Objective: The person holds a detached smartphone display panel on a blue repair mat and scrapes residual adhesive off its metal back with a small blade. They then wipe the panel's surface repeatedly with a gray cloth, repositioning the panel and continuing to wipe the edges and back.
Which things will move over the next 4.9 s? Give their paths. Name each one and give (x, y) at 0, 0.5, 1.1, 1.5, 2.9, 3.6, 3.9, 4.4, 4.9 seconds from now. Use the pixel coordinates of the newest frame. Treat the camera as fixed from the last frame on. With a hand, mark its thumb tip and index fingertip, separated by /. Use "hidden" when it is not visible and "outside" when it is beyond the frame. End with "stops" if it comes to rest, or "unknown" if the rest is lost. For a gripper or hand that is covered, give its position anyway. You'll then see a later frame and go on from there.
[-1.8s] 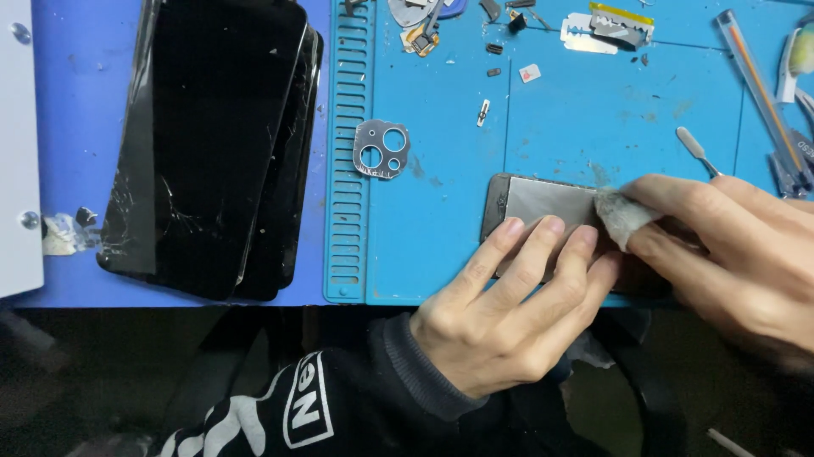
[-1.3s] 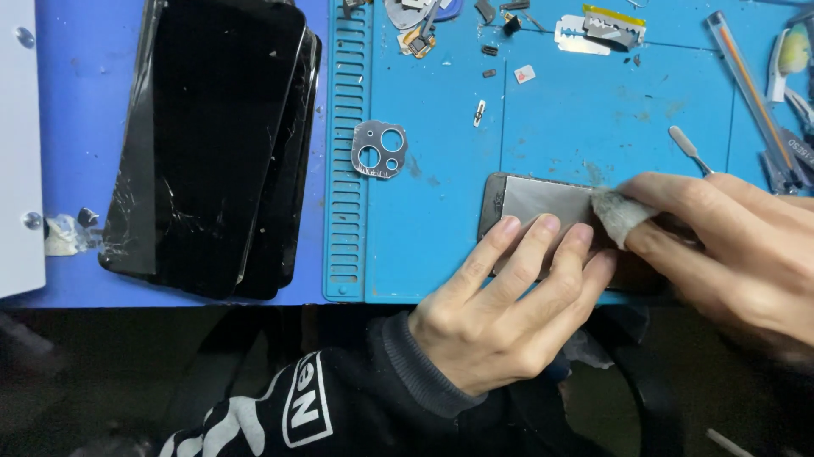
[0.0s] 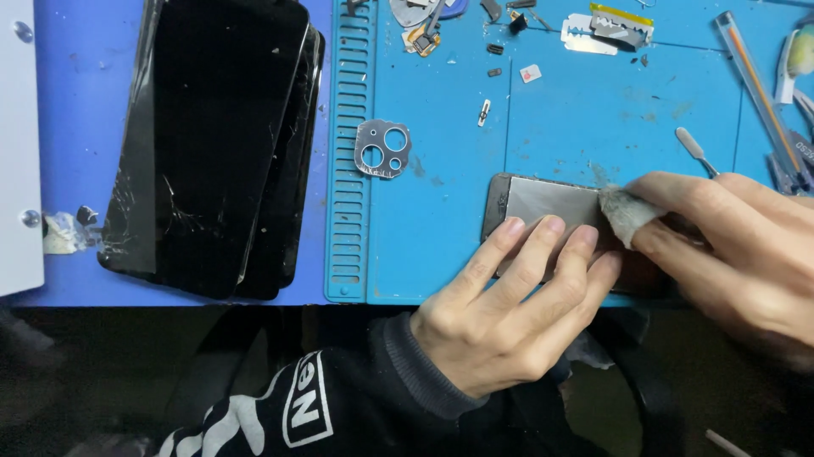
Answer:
gray cloth: (625, 212) (621, 217) (601, 204) (605, 212) (640, 215) (634, 216) (650, 226) stops
right hand: (661, 253)/(612, 201) (655, 247)/(610, 207) (652, 253)/(613, 214) (644, 247)/(596, 201) (678, 258)/(634, 213) (685, 259)/(634, 216) (680, 262)/(641, 222) (693, 257)/(640, 220) (701, 265)/(640, 216)

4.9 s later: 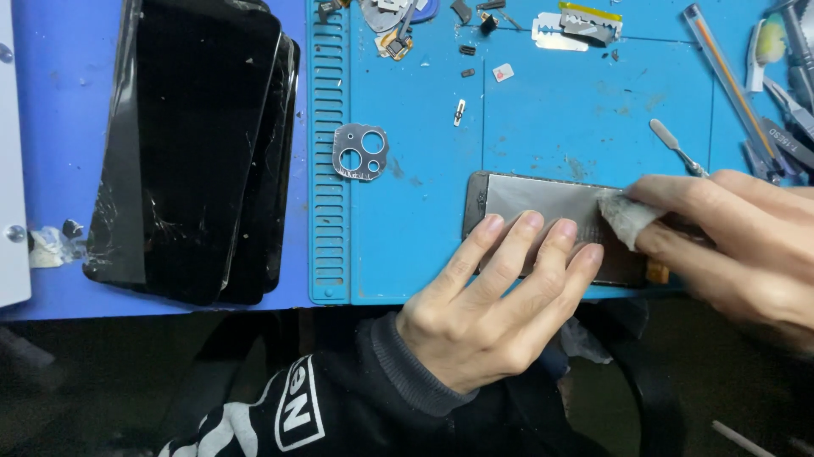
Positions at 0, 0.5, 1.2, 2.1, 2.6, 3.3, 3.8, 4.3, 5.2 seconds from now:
gray cloth: (625, 216) (620, 215) (617, 211) (605, 209) (620, 207) (635, 219) (628, 220) (633, 221) (621, 216)
right hand: (679, 251)/(617, 206) (662, 245)/(607, 200) (677, 249)/(614, 205) (670, 241)/(620, 209) (681, 247)/(617, 203) (692, 254)/(629, 207) stops

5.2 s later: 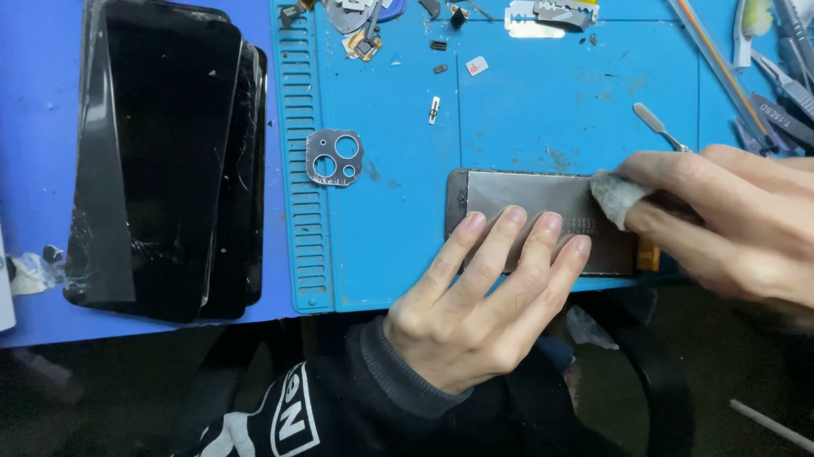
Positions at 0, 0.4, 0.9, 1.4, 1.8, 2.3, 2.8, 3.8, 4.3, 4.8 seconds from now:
smartphone display panel: (542, 223) (545, 225) (543, 226) (541, 225) (544, 223) (544, 222) (541, 223) (561, 252) (566, 244) (553, 227)
gray cloth: (616, 197) (642, 206) (634, 206) (636, 207) (621, 199) (621, 200) (627, 199) (621, 213) (643, 212) (640, 200)
left hand: (546, 286)/(575, 236) (547, 284)/(583, 237) (548, 284)/(583, 238) (548, 283)/(580, 237) (548, 284)/(582, 238) (549, 281)/(581, 235) (546, 282)/(580, 236) (561, 304)/(592, 273) (561, 305)/(602, 260) (548, 285)/(589, 240)
right hand: (687, 235)/(623, 194) (683, 236)/(643, 202) (684, 240)/(635, 198) (689, 239)/(635, 197) (688, 240)/(631, 193) (687, 237)/(637, 193) (692, 238)/(634, 192) (669, 258)/(639, 212) (699, 262)/(656, 207) (713, 251)/(652, 190)

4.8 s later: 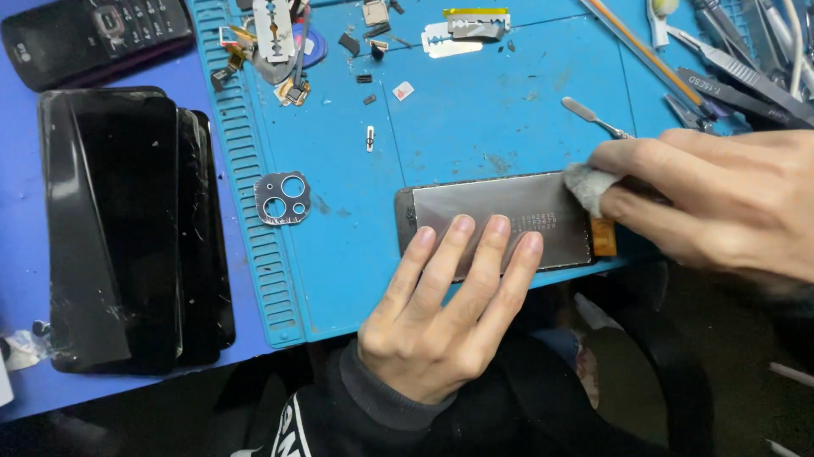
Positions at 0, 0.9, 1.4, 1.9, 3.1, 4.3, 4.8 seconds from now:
smartphone display panel: (496, 226) (493, 225) (481, 227) (482, 222) (483, 225) (469, 228) (464, 229)
gray cloth: (586, 187) (540, 218) (590, 195) (598, 190) (622, 189) (578, 191) (568, 193)
left hand: (501, 281)/(530, 233) (495, 280)/(514, 236) (491, 280)/(514, 231) (490, 278)/(508, 229) (494, 283)/(513, 232) (489, 278)/(500, 232) (486, 279)/(494, 236)
right hand: (663, 225)/(594, 175) (600, 244)/(570, 199) (635, 232)/(587, 197) (645, 214)/(594, 193) (636, 209)/(623, 200) (623, 215)/(565, 189) (614, 224)/(552, 190)

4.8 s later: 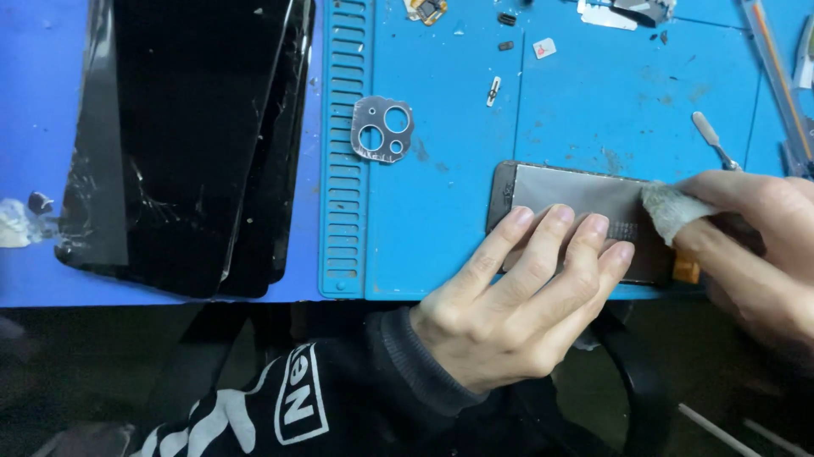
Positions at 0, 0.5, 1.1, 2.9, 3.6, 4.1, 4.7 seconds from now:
smartphone display panel: (582, 222) (582, 222) (586, 222) (690, 257) (639, 255) (714, 293) (716, 282)
gray cloth: (670, 209) (653, 204) (633, 191) outside (657, 379) (645, 366) outside
left hand: (595, 281)/(621, 238) (595, 279)/(619, 239) (600, 278)/(624, 238) (612, 314)/(639, 229) (584, 323)/(568, 162) (677, 285)/(700, 236) (705, 368)/(656, 288)
right hand: (707, 253)/(659, 202) (686, 252)/(647, 203) (671, 240)/(638, 197) (811, 332)/(805, 307) (653, 385)/(663, 373) (638, 376)/(651, 365) outside

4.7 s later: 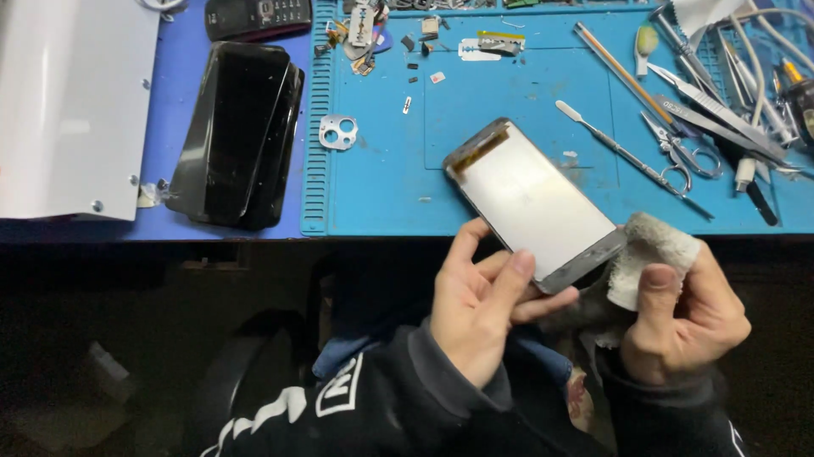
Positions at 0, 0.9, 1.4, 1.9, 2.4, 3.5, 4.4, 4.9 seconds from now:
smartphone display panel: (534, 206) (507, 171) (499, 168) (482, 163) (484, 167) (495, 173) (528, 175) (533, 181)
gray cloth: (649, 258) (725, 208) (565, 214) (532, 219) (513, 208) (493, 180) (699, 211) (651, 204)
left hand: (528, 260)/(516, 226) (481, 226)/(463, 104) (464, 219)/(455, 123) (454, 215)/(440, 118) (454, 218)/(442, 123) (460, 223)/(454, 138) (470, 228)/(476, 139) (546, 227)/(552, 153)
right hand: (657, 258)/(654, 227) (721, 224)/(705, 211) (601, 249)/(567, 210) (589, 255)/(543, 221) (565, 240)/(529, 210) (531, 210)/(499, 189) (700, 244)/(686, 210) (678, 226)/(645, 197)

